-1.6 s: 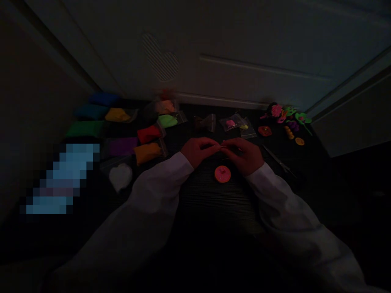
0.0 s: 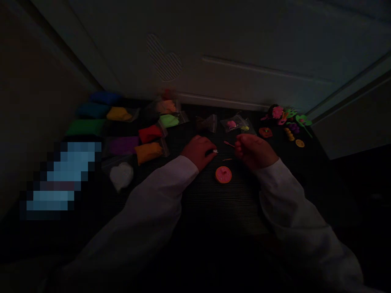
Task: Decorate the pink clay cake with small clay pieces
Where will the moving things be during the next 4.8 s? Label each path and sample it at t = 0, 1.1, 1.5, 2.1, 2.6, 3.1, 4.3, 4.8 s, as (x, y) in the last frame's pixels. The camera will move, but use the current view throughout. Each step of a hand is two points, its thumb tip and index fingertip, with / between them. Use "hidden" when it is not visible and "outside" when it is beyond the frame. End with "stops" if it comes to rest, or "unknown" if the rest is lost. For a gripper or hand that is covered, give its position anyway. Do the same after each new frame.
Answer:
tiny clay bit: hidden (230, 146) (229, 146) (224, 144) (225, 144) hidden (224, 150) (225, 152)
left hand: (216, 153)/(216, 150) (229, 154)/(230, 147) (225, 149)/(228, 147) (222, 142)/(224, 145) (221, 141)/(227, 144) (213, 136)/(218, 141) (220, 139)/(231, 148) (219, 143)/(231, 150)
right hand: (240, 138)/(238, 137) (230, 143)/(233, 152) (229, 147)/(223, 156) (227, 152)/(225, 143) (231, 149)/(228, 146) (239, 143)/(235, 133) (228, 151)/(231, 148) (226, 153)/(233, 143)

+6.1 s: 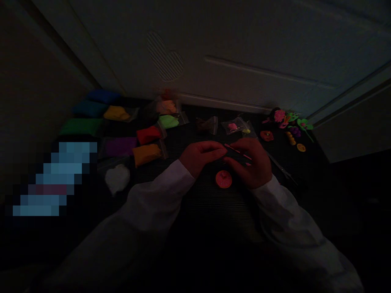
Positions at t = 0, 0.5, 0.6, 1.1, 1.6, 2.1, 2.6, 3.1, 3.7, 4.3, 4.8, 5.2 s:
left hand: (226, 152)/(226, 151) (226, 152)/(227, 154) (226, 153)/(227, 154) (226, 152)/(228, 154) (223, 146)/(230, 151) (217, 143)/(230, 151) (220, 147)/(231, 153) (219, 145)/(230, 149) (227, 155)/(227, 154) (225, 154)/(224, 154) (222, 150)/(221, 153) (222, 151)/(219, 151)
right hand: (225, 160)/(230, 148) (229, 157)/(228, 155) (230, 158)/(228, 154) (231, 156)/(228, 153) (231, 154)/(231, 151) (229, 153)/(235, 143) (228, 155)/(232, 146) (231, 155)/(226, 150) (228, 158)/(227, 152) (229, 158)/(226, 154) (234, 159)/(234, 158) (245, 150)/(252, 152)

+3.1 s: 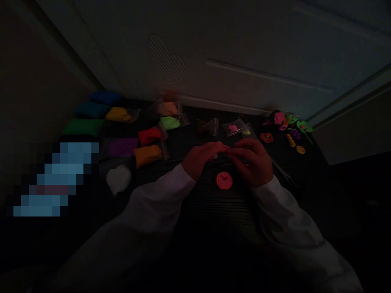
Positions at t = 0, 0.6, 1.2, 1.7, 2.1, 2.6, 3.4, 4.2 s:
left hand: (220, 147)/(231, 150) (228, 156)/(228, 155) (226, 156)/(225, 156) (223, 152)/(222, 154) (223, 152)/(220, 152) (222, 150)/(219, 150) (209, 140)/(208, 141) (209, 140)/(208, 141)
right hand: (232, 157)/(227, 152) (229, 159)/(228, 154) (230, 159)/(227, 156) (235, 160)/(235, 159) (246, 152)/(253, 153) (253, 147)/(251, 145) (248, 145)/(247, 147) (253, 143)/(252, 149)

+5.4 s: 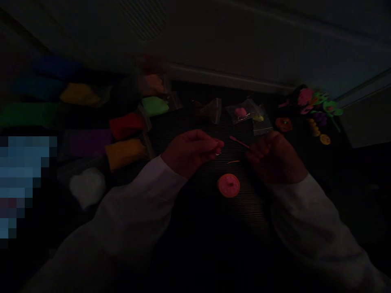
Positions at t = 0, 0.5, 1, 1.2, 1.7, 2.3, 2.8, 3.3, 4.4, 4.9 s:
left hand: (220, 145)/(211, 145) (226, 150)/(224, 138) (220, 136)/(213, 142) (223, 139)/(216, 142) (228, 152)/(232, 137) (229, 155)/(234, 134) (227, 150)/(228, 135) (231, 154)/(234, 140) (155, 149)/(140, 115) unknown
right hand: (277, 136)/(270, 147) (277, 129)/(267, 146) (249, 169)/(251, 168) (244, 184)/(245, 178) (254, 175)/(250, 165) (234, 160)/(226, 153) (238, 157)/(232, 150) (235, 159)/(233, 153) (244, 155)/(245, 148) (245, 151)/(244, 141)

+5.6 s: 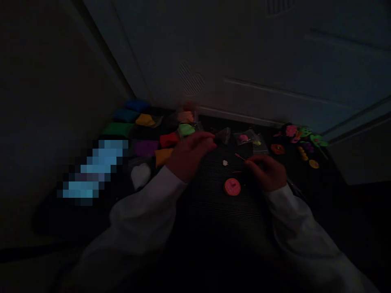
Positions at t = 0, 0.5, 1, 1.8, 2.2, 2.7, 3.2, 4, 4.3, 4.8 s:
left hand: (213, 139)/(214, 139) (236, 150)/(240, 153) (235, 153)/(241, 155) (240, 161)/(244, 155) (240, 164)/(246, 158) (240, 164)/(247, 157) (239, 160)/(246, 156) (236, 158)/(245, 155) (237, 159)/(243, 154) (240, 163)/(246, 159)
right hand: (245, 162)/(247, 161) (242, 168)/(240, 166) (239, 169)/(241, 167) (237, 170)/(244, 161) (237, 171)/(244, 160) (237, 171)/(244, 158) stops

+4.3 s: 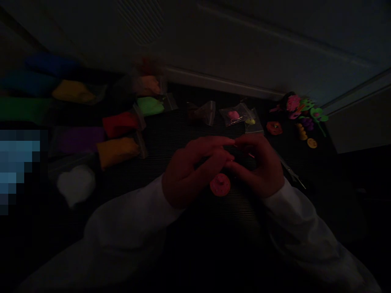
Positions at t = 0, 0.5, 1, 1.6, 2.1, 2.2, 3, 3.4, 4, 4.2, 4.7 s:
left hand: (224, 156)/(235, 144) (229, 161)/(239, 151) (232, 164)/(240, 149) (231, 162)/(239, 148) (232, 165)/(236, 147) (231, 167)/(235, 147) (225, 163)/(232, 149) (226, 163)/(233, 150) (226, 165)/(232, 149) (227, 166)/(232, 149) (228, 159)/(228, 140)

